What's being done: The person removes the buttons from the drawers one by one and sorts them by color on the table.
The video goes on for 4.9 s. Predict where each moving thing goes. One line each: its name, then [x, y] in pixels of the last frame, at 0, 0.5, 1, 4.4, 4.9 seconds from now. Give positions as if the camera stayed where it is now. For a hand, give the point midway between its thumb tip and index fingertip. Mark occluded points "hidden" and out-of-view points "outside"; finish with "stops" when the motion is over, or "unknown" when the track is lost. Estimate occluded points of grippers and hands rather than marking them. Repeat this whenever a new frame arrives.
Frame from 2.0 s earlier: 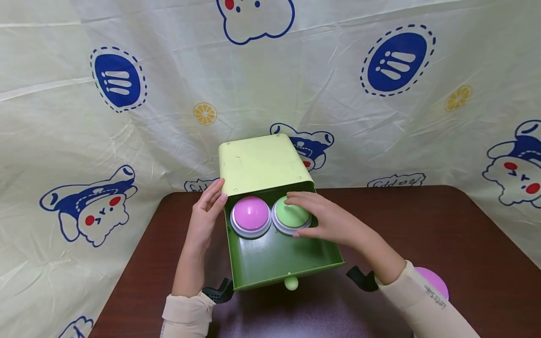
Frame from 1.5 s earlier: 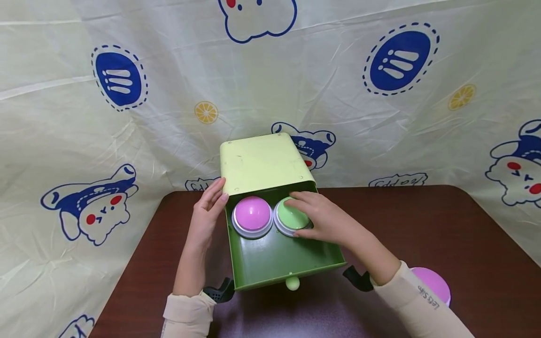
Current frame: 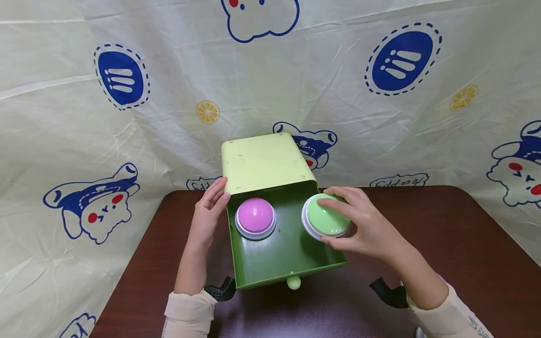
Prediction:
green push button: [326, 218] [369, 225] [408, 244] hidden [494, 332]
right hand: [329, 220] [372, 227] [407, 248] unknown

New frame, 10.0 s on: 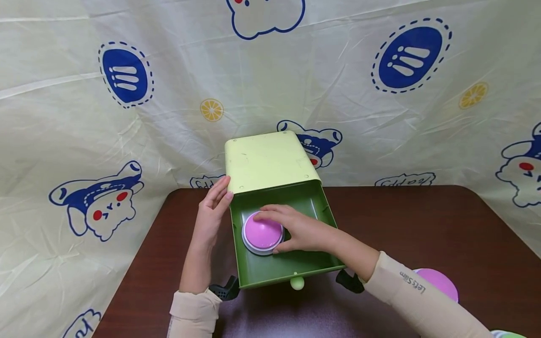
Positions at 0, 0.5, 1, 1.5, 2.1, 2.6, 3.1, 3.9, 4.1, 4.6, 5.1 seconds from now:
pink push button: [263, 232] [268, 229] [280, 221] [309, 214] [358, 213] [393, 222] [425, 241] [478, 276] [483, 282] [489, 292] [487, 296]
right hand: [272, 234] [278, 234] [292, 229] [321, 222] [369, 222] [403, 231] [432, 245] [480, 272] [485, 274] [491, 283] [489, 292]

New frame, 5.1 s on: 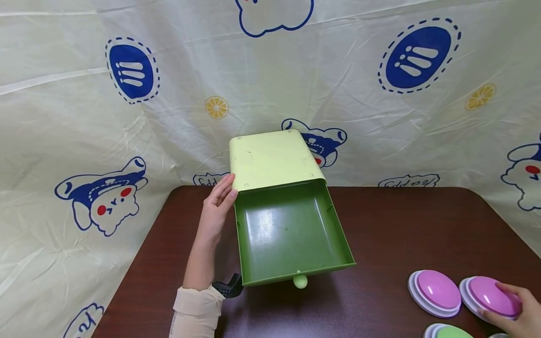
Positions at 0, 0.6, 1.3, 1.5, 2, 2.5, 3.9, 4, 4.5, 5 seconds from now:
green drawer with round knob: [291, 234] [291, 234] [291, 234] [291, 234] [291, 234] [291, 234] [291, 233] [290, 233] [291, 229] [289, 220]
right hand: [493, 295] [490, 291] [480, 262] [468, 259] [408, 268] [370, 285] [313, 284] [313, 285] [313, 268] [309, 247]

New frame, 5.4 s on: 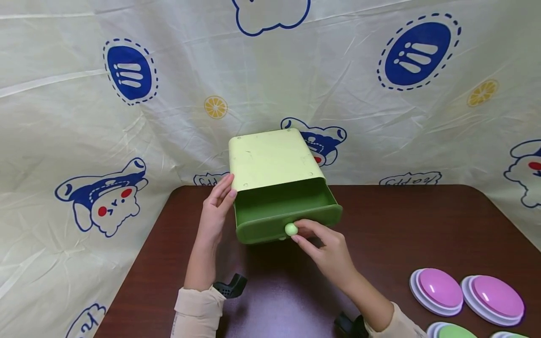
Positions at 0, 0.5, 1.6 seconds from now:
right hand: [303, 232] [296, 214] unknown

